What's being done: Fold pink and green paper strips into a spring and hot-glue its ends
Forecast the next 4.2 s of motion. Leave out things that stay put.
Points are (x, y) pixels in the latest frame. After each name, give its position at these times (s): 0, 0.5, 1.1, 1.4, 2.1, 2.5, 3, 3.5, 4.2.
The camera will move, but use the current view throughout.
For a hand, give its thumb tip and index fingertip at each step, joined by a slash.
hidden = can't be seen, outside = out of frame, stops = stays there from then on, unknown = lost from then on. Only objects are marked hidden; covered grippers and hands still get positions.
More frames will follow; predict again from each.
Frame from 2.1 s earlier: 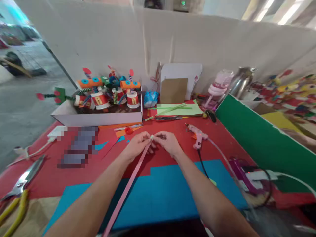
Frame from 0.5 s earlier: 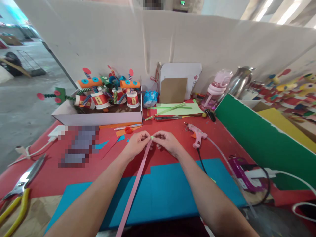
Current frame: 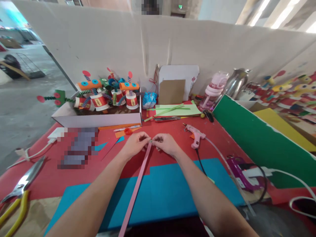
joined pink and green paper strips: (151, 142) (143, 135) (149, 137) (148, 137) (149, 138) (137, 126) (149, 134) stops
left hand: (153, 139)/(150, 141) (144, 132)/(140, 135) (151, 134)/(146, 137) (150, 134)/(145, 137) (150, 137)/(149, 139) (138, 125)/(136, 126) (151, 134)/(148, 136) (155, 136)/(151, 138) (154, 135)/(150, 138)
right hand: (150, 141)/(153, 143) (146, 140)/(147, 144) (156, 129)/(152, 126) (166, 122)/(161, 120) (147, 138)/(148, 140) (158, 128)/(157, 132) (151, 135)/(152, 134) (153, 135)/(154, 136) (153, 136)/(154, 135)

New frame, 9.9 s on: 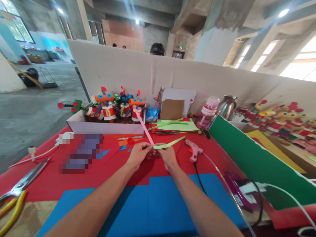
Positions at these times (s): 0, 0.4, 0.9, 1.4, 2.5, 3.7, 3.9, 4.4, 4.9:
left hand: (156, 146)/(153, 150) (159, 152)/(158, 149) (149, 140)/(146, 141) (155, 144)/(152, 147) (154, 149)/(151, 151) (156, 148)/(154, 149) (156, 147)/(153, 149) stops
right hand: (154, 145)/(153, 145) (152, 149)/(153, 148) (159, 141)/(160, 143) (155, 143)/(155, 145) (151, 148)/(154, 150) (153, 145)/(155, 148) (155, 144)/(155, 147) stops

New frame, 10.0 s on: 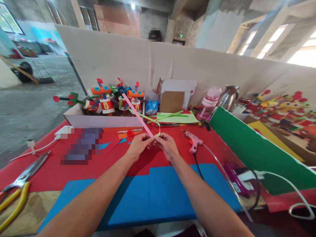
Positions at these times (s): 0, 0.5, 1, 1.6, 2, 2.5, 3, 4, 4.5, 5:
right hand: (154, 137)/(157, 138) (167, 128)/(163, 128) (172, 126)/(172, 122) (152, 138)/(152, 142) (153, 136)/(154, 139) stops

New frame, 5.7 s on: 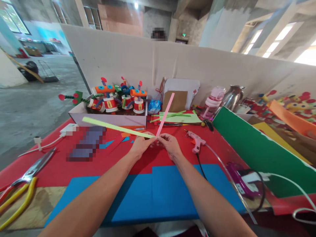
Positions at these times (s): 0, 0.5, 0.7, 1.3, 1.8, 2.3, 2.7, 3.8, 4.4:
right hand: (157, 136)/(158, 138) (155, 138)/(158, 140) (155, 138)/(158, 138) (155, 137)/(157, 138) (156, 136)/(157, 137) (167, 130)/(167, 131) (157, 136)/(157, 137) stops

